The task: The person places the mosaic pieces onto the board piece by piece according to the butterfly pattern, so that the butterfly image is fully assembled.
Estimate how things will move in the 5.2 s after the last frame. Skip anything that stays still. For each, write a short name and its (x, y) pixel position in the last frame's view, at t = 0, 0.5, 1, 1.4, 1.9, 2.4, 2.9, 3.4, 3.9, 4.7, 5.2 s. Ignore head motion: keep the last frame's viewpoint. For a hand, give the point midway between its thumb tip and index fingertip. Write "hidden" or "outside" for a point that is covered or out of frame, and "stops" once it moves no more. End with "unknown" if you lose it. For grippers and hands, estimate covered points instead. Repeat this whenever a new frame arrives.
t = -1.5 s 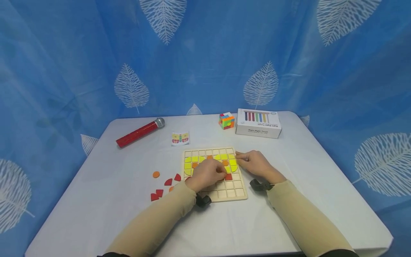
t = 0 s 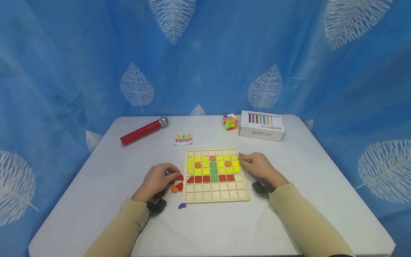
red quarter-circle tile: (180, 177) (180, 172) (209, 169) (233, 175) (239, 177) stops
red quarter-circle tile: (171, 182) (171, 182) (171, 182) (171, 182) (171, 182) (171, 182) (171, 182) (171, 180) (178, 183) (189, 187) (191, 187)
left hand: (181, 177) (181, 171) (210, 168) (233, 172) (239, 175) (238, 177) (173, 169) (173, 183) (182, 184) (188, 191) (191, 191)

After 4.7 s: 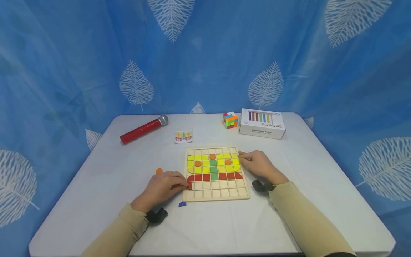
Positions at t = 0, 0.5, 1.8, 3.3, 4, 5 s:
orange round tile: hidden hidden (173, 186) (198, 185) stops
red quarter-circle tile: (180, 185) (180, 185) (180, 185) hidden (179, 184) (203, 187)
left hand: (188, 189) (190, 189) (174, 188) (201, 186) (182, 186) (206, 191)

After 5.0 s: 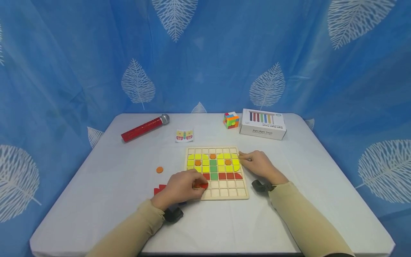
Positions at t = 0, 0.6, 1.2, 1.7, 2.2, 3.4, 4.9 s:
blue semicircle tile: (183, 202) (183, 202) (183, 202) hidden hidden (217, 185) (216, 184)
left hand: (206, 190) (207, 188) (202, 181) (187, 202) (180, 201) (217, 187) (218, 186)

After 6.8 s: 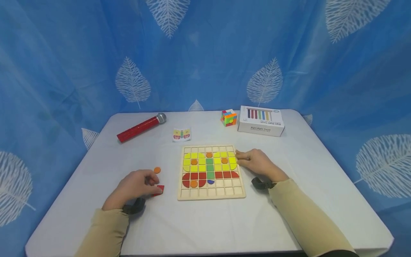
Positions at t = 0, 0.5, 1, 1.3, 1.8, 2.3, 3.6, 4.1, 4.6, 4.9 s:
red quarter-circle tile: (161, 188) (169, 183) (212, 184) (221, 185) stops
orange round tile: (157, 170) (157, 170) (157, 170) (157, 170) (157, 170) (157, 170) (160, 170) (203, 173) (229, 181) (229, 183)
left hand: (160, 186) (173, 186) (212, 184) (222, 184) (216, 184) (224, 188) (159, 172) (205, 172) (231, 181) (232, 182)

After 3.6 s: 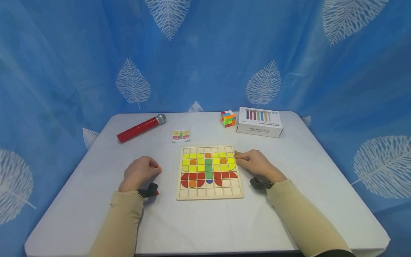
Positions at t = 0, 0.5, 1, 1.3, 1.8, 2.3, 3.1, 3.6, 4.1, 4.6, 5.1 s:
orange round tile: (159, 170) (201, 173) (227, 181) (227, 183) (227, 183) (226, 182) (226, 182) (226, 182) hidden hidden hidden
red quarter-circle tile: (156, 193) (156, 193) (156, 193) (156, 193) (156, 193) (156, 193) (164, 181) (209, 181) (234, 185) stops
left hand: (158, 172) (203, 172) (229, 181) (230, 182) (228, 183) (164, 177) (166, 186) (210, 185) (235, 187) stops

